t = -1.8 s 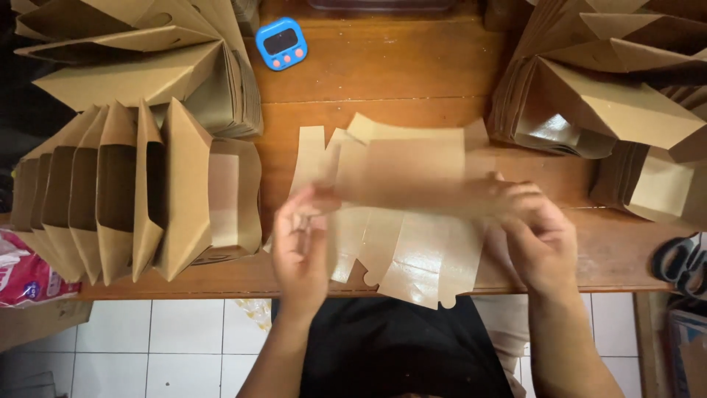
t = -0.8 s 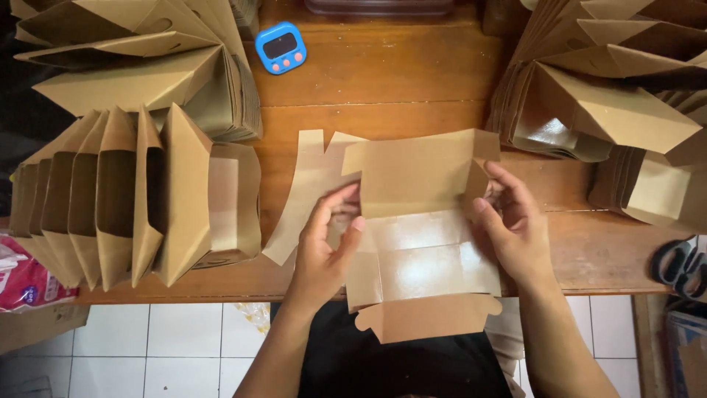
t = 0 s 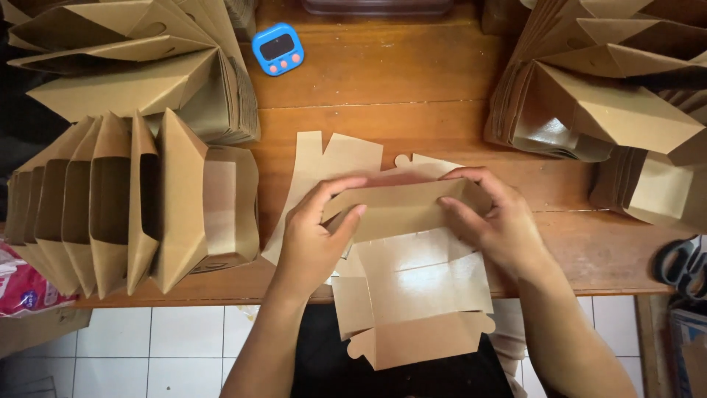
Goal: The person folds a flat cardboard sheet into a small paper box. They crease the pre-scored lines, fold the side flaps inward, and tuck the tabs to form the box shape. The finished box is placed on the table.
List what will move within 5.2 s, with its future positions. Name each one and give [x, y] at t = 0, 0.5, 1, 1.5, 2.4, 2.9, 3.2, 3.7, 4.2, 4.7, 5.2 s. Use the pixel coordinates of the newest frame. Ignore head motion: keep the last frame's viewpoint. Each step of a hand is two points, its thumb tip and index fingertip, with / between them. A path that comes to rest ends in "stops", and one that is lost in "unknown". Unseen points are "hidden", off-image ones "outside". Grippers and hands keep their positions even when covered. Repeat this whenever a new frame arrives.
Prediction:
brown cardboard box blank: [411, 260] [407, 263] [410, 271] [408, 271] [426, 224] [432, 159] [423, 182] [415, 175] [358, 197] [378, 183] [359, 190]
left hand: [363, 205]/[362, 179] [347, 195]/[366, 196] [389, 227]/[388, 202] [354, 226]/[337, 209] [370, 223]/[348, 188] [406, 245]/[404, 227] [400, 249]/[393, 235] [395, 247]/[385, 242] [381, 229]/[389, 238] [389, 231]/[396, 240] [394, 229]/[401, 233]
right hand: [442, 203]/[444, 174] [444, 183]/[432, 184] [431, 207]/[419, 190] [447, 182]/[453, 177] [473, 190]/[487, 186] [477, 195]/[498, 208] [444, 240]/[464, 220] [426, 231]/[455, 222] [404, 259]/[395, 249] [419, 259]/[408, 247] [412, 239]/[417, 233]

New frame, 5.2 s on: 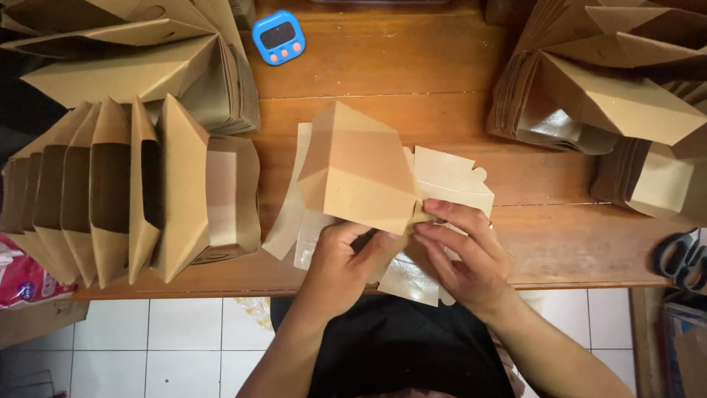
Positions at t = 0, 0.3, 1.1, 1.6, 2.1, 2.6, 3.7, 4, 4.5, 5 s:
brown cardboard box blank: [362, 182] [355, 199] [373, 219] [365, 221] [371, 191] [396, 191] [382, 219] [381, 220] [379, 225] [375, 236]
left hand: [397, 222]/[404, 226] [392, 226]/[391, 210] [425, 240]/[422, 238] [423, 236]/[434, 212] [417, 239]/[415, 234] [432, 255]/[415, 225] [438, 243]/[436, 236] [437, 240]/[435, 235] [439, 244]/[435, 231] [440, 253]/[435, 226]
right hand: [415, 232]/[420, 226] [380, 295]/[411, 222] [446, 246]/[464, 239] [443, 243]/[454, 230] [447, 252]/[482, 227] [451, 240]/[472, 216] [473, 235]/[471, 231] [461, 231]/[463, 230] [445, 242]/[451, 236] [454, 247]/[460, 241]

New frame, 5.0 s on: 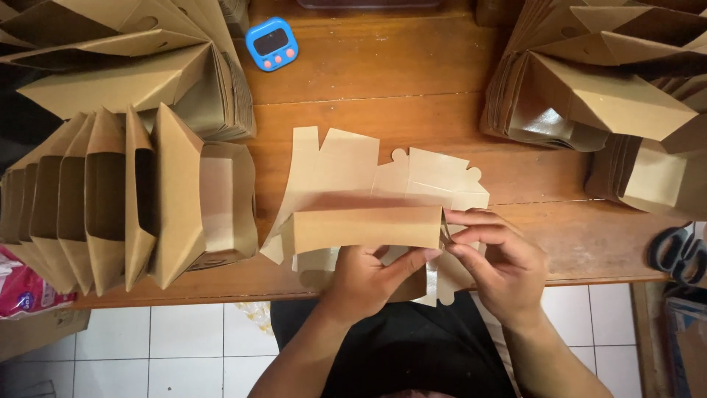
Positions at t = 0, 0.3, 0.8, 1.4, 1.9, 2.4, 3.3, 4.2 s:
brown cardboard box blank: [370, 238] [367, 241] [393, 244] [425, 251] [435, 223] [427, 217] [437, 221] [435, 214]
left hand: [435, 254]/[429, 226] [432, 250]/[431, 221] [433, 256]/[431, 240] [346, 259]/[352, 238] [371, 252]/[372, 247] [398, 258]/[393, 252] [385, 262]/[385, 254] [385, 249]/[382, 242]
right hand: [449, 247]/[455, 241] [433, 247]/[436, 242] [461, 220]/[474, 207] [490, 193]/[494, 192] [412, 249]/[419, 235] [415, 260]/[418, 245] [410, 263]/[421, 257] [406, 251]/[412, 242]

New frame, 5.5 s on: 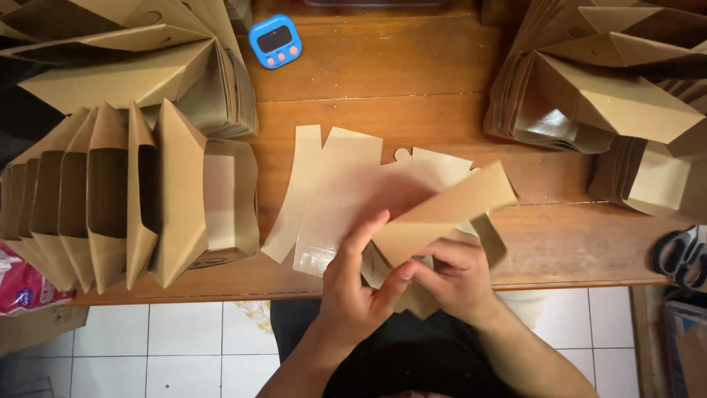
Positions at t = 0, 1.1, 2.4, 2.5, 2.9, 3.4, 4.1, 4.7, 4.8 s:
brown cardboard box blank: [436, 232] [401, 257] [392, 239] [394, 241] [390, 240] [387, 242] [386, 250] [400, 245] [401, 243]
left hand: [409, 265]/[378, 218] [352, 205]/[339, 171] [359, 217]/[357, 175] [361, 217]/[355, 174] [347, 224]/[341, 189] [348, 220]/[352, 177] [354, 231]/[343, 195] [336, 260]/[347, 218] [362, 276]/[346, 208]
right hand: [404, 263]/[406, 255] [454, 188]/[446, 179] [416, 207]/[406, 177] [416, 210]/[407, 176] [411, 193]/[406, 167] [407, 196]/[391, 173] [413, 222]/[405, 162] [460, 253]/[445, 231] [466, 247]/[444, 231]

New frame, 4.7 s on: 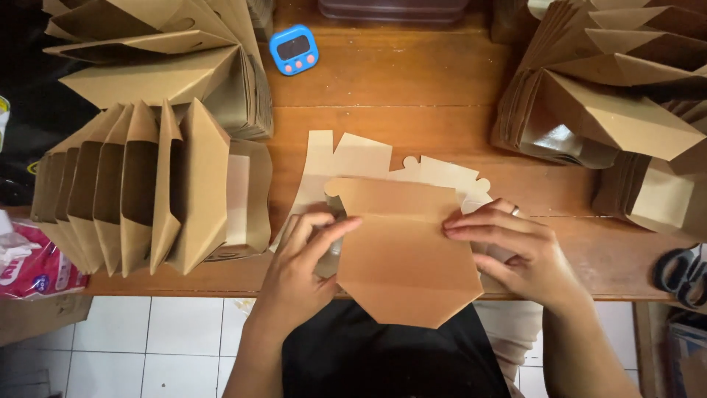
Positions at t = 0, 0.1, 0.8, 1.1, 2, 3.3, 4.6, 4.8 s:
brown cardboard box blank: [407, 249] [407, 247] [424, 191] [414, 177] [361, 214] [367, 224] [373, 221] [372, 220]
left hand: [344, 261]/[357, 222] [370, 277]/[357, 212] [345, 226]/[343, 200] [374, 238]/[358, 195] [420, 271]/[408, 254] [403, 264]/[402, 259] [408, 244]/[408, 253] [413, 242]/[421, 234]
right hand: [464, 259]/[451, 237] [470, 253]/[449, 237] [479, 193]/[503, 174] [413, 259]/[411, 239] [426, 284]/[435, 258] [407, 282]/[426, 250] [435, 275]/[422, 254] [428, 268]/[422, 247]

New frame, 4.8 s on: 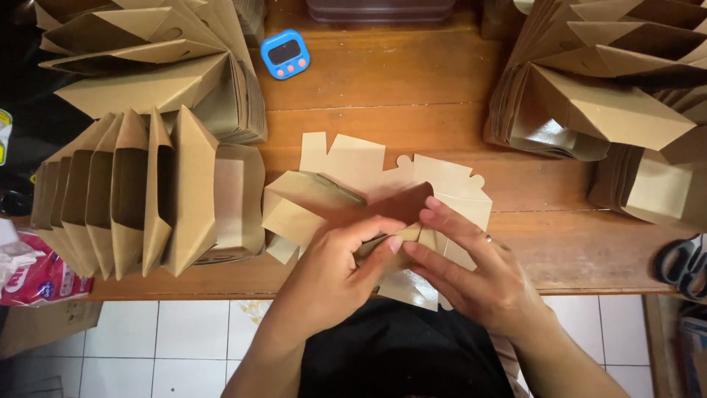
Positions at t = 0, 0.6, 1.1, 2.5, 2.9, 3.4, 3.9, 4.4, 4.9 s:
brown cardboard box blank: [359, 219] [368, 217] [375, 218] [376, 202] [374, 197] [376, 194] [382, 196] [383, 195] [376, 214]
left hand: [398, 239]/[408, 231] [398, 248]/[412, 251] [410, 259]/[418, 248] [412, 252]/[413, 235] [405, 244]/[412, 234] [403, 243]/[409, 230] [411, 252]/[409, 235] [411, 249]/[409, 225] [382, 268]/[390, 252]
right hand: [416, 264]/[408, 244] [415, 270]/[414, 251] [421, 272]/[428, 247] [425, 243]/[436, 231] [421, 235]/[437, 235] [429, 237]/[440, 236] [427, 243]/[451, 243] [430, 246]/[439, 240] [471, 239]/[475, 220]

